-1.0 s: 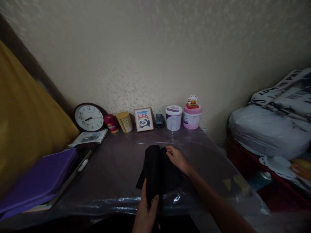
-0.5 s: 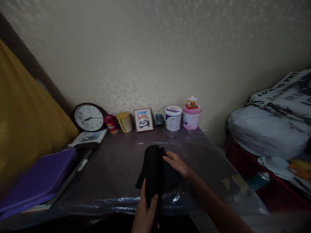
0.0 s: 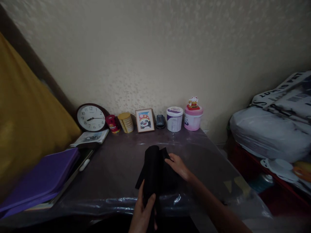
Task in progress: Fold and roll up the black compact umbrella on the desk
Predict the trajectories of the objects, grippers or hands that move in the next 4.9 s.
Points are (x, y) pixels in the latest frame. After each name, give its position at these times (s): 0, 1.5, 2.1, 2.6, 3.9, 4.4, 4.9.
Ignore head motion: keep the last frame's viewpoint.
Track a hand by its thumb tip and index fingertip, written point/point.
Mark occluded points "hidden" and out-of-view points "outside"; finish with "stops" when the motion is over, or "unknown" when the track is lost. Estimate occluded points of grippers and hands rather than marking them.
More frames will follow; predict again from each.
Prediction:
black compact umbrella: (153, 176) (150, 180) (150, 178) (150, 177) (151, 175) (153, 175) (155, 167)
right hand: (165, 159)/(164, 159) (142, 163)/(143, 160) (147, 170)/(141, 169) (147, 163)/(143, 158) (148, 160)/(157, 152) (149, 159)/(158, 152) (155, 146)/(161, 142)

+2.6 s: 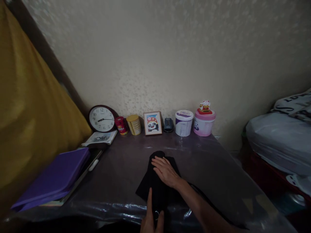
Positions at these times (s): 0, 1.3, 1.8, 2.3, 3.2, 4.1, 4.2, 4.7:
black compact umbrella: (157, 185) (158, 182) (160, 182) (163, 175) (164, 168) (164, 170) (165, 171) (165, 174)
right hand: (155, 169)/(150, 164) (155, 166)/(165, 158) (157, 164)/(166, 158) (164, 152)/(170, 148) (166, 148)/(167, 143) (166, 151)/(166, 147) (167, 151)/(167, 148) (163, 155)/(165, 152)

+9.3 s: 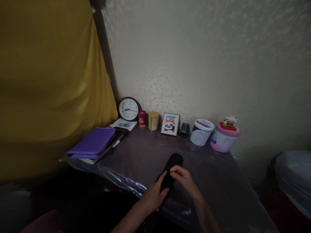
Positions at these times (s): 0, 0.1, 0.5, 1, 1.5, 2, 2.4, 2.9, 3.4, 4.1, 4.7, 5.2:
black compact umbrella: (169, 177) (169, 176) (169, 177) (170, 177) (169, 177) (169, 178) (170, 179) (171, 182) (170, 183) (170, 182) (171, 179) (166, 177)
left hand: (168, 188)/(166, 172) (168, 190)/(166, 173) (167, 192)/(167, 174) (167, 193)/(167, 176) (167, 194)/(168, 177) (167, 193)/(168, 177) (167, 194)/(163, 173) (162, 210)/(163, 183) (157, 207)/(164, 183) (158, 207)/(163, 182) (158, 206)/(159, 179) (151, 196)/(151, 173)
right hand: (172, 173)/(171, 175) (171, 172)/(170, 174) (171, 169)/(170, 171) (169, 170)/(169, 171) (169, 169)/(170, 174) (168, 170)/(168, 170) (175, 166)/(171, 168) (184, 173)/(179, 171) (175, 172)/(170, 167) (176, 176)/(171, 172) (187, 179)/(184, 176) (187, 181)/(184, 178)

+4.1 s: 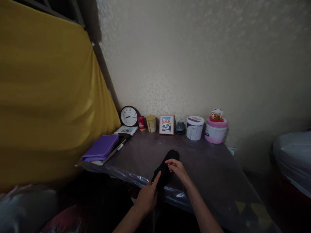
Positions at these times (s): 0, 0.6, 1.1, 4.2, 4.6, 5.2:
black compact umbrella: (165, 171) (165, 169) (162, 168) hidden (164, 162) (164, 164)
left hand: (155, 192)/(159, 172) (156, 191)/(155, 170) (150, 184)/(149, 166) unknown
right hand: (169, 165)/(165, 163) (179, 167)/(177, 166) (179, 168)/(178, 167) unknown

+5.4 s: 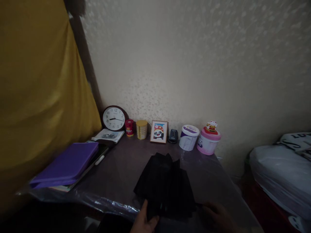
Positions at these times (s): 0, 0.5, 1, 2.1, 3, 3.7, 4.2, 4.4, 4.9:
black compact umbrella: (162, 187) (171, 192) (173, 195) (172, 193) (172, 193) stops
left hand: (159, 214)/(151, 197) (154, 227)/(155, 198) (154, 227)/(155, 198) (156, 227)/(154, 204) (158, 231)/(161, 195) (160, 227)/(157, 193) (160, 230)/(156, 193) (162, 227)/(156, 193) (161, 227)/(155, 193)
right hand: (202, 206)/(202, 211) (211, 192)/(208, 190) (184, 167)/(178, 163) (171, 157)/(170, 157) (163, 192)/(158, 190) (163, 170)/(162, 172) (192, 162)/(190, 159) (197, 185)/(197, 181) (186, 198)/(189, 188)

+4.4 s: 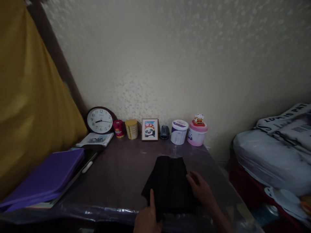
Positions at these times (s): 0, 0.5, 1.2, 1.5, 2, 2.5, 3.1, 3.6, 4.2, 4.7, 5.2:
left hand: (157, 222)/(150, 190) (157, 221)/(150, 190) (156, 219)/(151, 191) (158, 220)/(161, 211) (150, 192)/(154, 189) (164, 175)/(168, 170) (163, 185)/(167, 181) (173, 210)/(171, 186) (179, 206)/(192, 190) (186, 200)/(192, 199) (177, 197)/(181, 190)
right hand: (188, 175)/(189, 172) (178, 189)/(181, 179) (159, 189)/(162, 174) (154, 193)/(153, 178) (151, 204)/(146, 198) (151, 202)/(146, 202) (148, 201)/(144, 194) (187, 173)/(185, 175) (183, 162)/(184, 168) (183, 160)/(183, 161) unknown

